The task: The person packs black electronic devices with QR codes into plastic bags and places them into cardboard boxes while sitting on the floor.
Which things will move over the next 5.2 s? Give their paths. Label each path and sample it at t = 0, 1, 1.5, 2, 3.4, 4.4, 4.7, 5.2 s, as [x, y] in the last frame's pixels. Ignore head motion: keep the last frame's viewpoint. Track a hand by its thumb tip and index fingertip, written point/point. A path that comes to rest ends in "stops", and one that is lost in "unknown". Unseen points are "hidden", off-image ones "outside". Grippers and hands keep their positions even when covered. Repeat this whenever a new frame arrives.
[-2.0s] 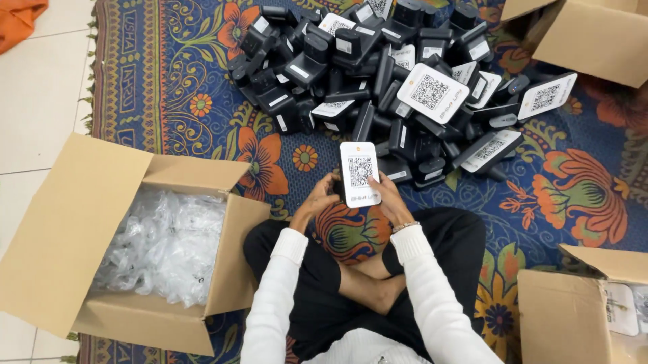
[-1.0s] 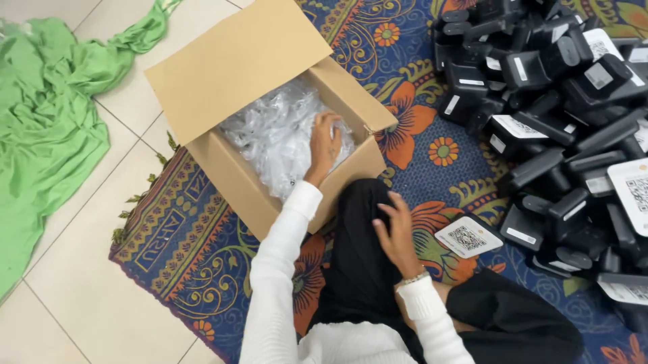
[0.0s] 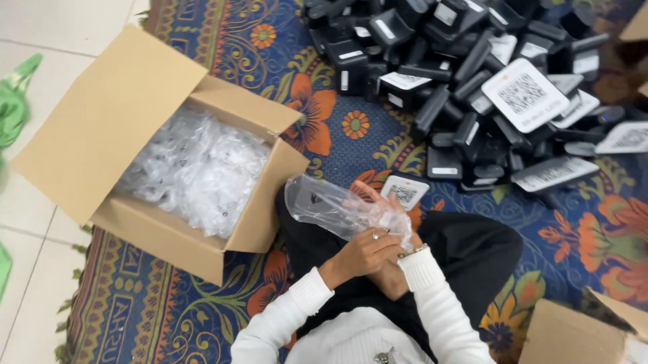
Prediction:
clear plastic bag: [339, 209] [424, 207] [417, 197] [423, 218] [399, 209] [447, 231] [431, 242] [414, 223]
left hand: [393, 250]/[402, 245] [400, 171]/[398, 166] [377, 190]/[357, 180] [439, 204]/[448, 198] [425, 207]/[425, 205] [395, 196]/[397, 198] [472, 215]/[462, 197] [457, 158]/[461, 159]
right hand: [357, 210]/[352, 187] [458, 218]/[461, 201] [473, 219]/[481, 208] [480, 218]/[483, 205] [478, 210]/[473, 218] [525, 194]/[523, 196] [476, 190]/[476, 189] [463, 225]/[448, 194]

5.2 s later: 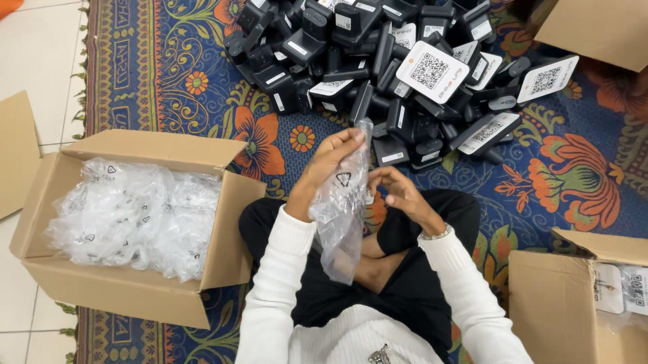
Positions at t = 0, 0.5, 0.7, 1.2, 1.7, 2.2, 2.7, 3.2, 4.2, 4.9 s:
clear plastic bag: [341, 207] [267, 170] [295, 197] [326, 186] [326, 185] [324, 180] [354, 177] [402, 211] [419, 216] [413, 205]
left hand: [358, 138]/[366, 138] [305, 113]/[313, 110] [350, 114]/[346, 112] [344, 110]/[338, 114] [335, 119]/[333, 116] [326, 122]/[324, 122] [286, 138]/[293, 142] [333, 178]/[340, 178] [376, 192]/[377, 178] [373, 190]/[375, 182]
right hand: [388, 197]/[373, 172] [367, 235]/[366, 214] [370, 229]/[375, 206] [317, 241]/[335, 211] [311, 236]/[336, 212] [314, 228]/[317, 216] [423, 190]/[426, 186] [461, 202]/[475, 196] [481, 208]/[484, 205] [433, 242]/[446, 226]

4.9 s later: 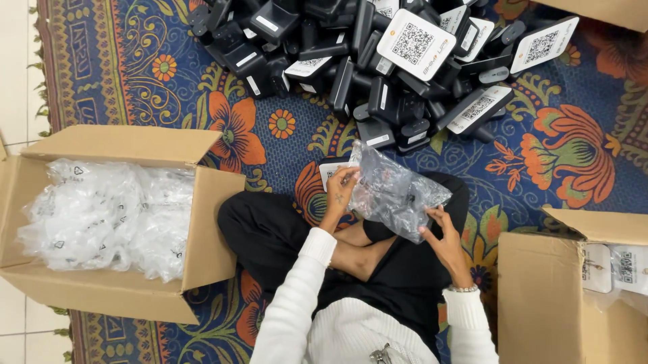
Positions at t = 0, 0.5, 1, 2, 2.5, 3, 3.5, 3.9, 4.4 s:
clear plastic bag: [398, 192] [350, 172] [361, 172] [405, 156] [423, 216] [385, 177] [357, 161] [345, 164] [287, 156]
left hand: [356, 178]/[358, 169] [342, 161]/[335, 140] [305, 158]/[305, 138] [340, 164]/[335, 128] [361, 209]/[370, 176] [318, 190]/[320, 161] [309, 185]/[307, 182] [281, 172]/[285, 179] [296, 168]/[268, 159]
right hand: [418, 229]/[432, 212] [370, 223]/[387, 185] [427, 174]/[437, 155] [466, 148]/[485, 115] [484, 224]/[499, 195] [456, 149]/[462, 134] [422, 135]/[424, 116] [410, 138]/[414, 116] [364, 145]/[366, 130]

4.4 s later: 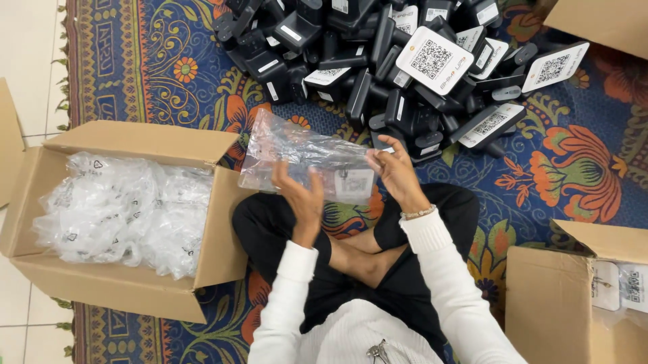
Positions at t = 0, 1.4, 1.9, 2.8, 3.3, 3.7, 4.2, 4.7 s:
black device with white QR code face: [353, 183] [381, 194] [378, 199] [359, 194] [357, 191] [353, 185] [350, 180] [350, 180]
clear plastic bag: [302, 159] [284, 172] [301, 168] [350, 186] [363, 198] [357, 194] [355, 196] [356, 181]
left hand: [312, 170]/[286, 160] [319, 180]/[317, 152] [338, 192]/[348, 163] [381, 232]/[396, 205] [387, 246]/[406, 222] [366, 214]/[381, 200] [343, 221]/[341, 213] [320, 198]/[319, 196]
right hand: [379, 152]/[381, 138] [394, 185]/[399, 172] [398, 185]/[386, 184] [392, 212]/[382, 202] [368, 201]/[364, 190] [367, 192]/[353, 188] [376, 229]/[378, 196] [394, 182]/[398, 179]

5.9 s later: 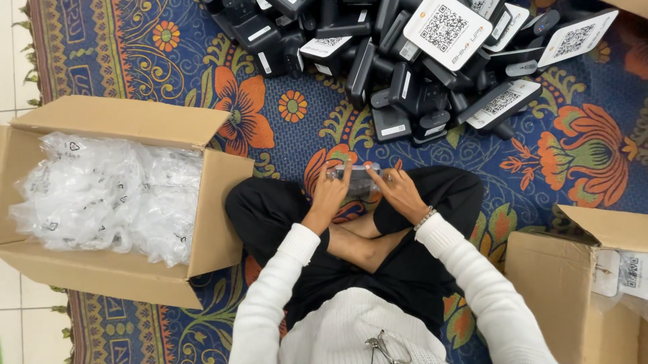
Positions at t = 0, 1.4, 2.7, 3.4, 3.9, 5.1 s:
black device with white QR code face: [355, 180] outside outside hidden hidden hidden
clear plastic bag: [355, 180] outside outside hidden hidden hidden
black device with white QR code face: [447, 30] [447, 30] [447, 30] [447, 30] [467, 38] [351, 148]
left hand: [340, 180]/[348, 157] [542, 292]/[559, 254] [468, 272]/[480, 258] [394, 91]/[396, 69] [455, 24]/[442, 16] [329, 133]/[326, 114]
right hand: [383, 185]/[369, 166] [643, 332]/outside outside [348, 205]/[366, 162] [352, 208]/[368, 164] [372, 189]/[376, 162]

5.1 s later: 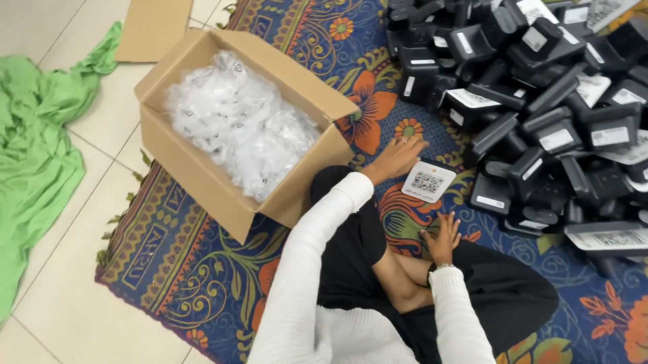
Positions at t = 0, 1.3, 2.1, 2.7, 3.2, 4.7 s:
clear plastic bag: hidden hidden [331, 155] [360, 239] [361, 239] [400, 227]
left hand: [417, 160]/[426, 143] [222, 108]/[223, 99] [332, 176]/[329, 167] [246, 104]/[217, 77] [247, 107]/[218, 89] [384, 239]/[393, 216]
right hand: [419, 232]/[438, 211] [420, 237]/[447, 219] [420, 238]/[423, 223] [384, 233]/[373, 218] [376, 232]/[368, 223] [399, 240]/[434, 209]

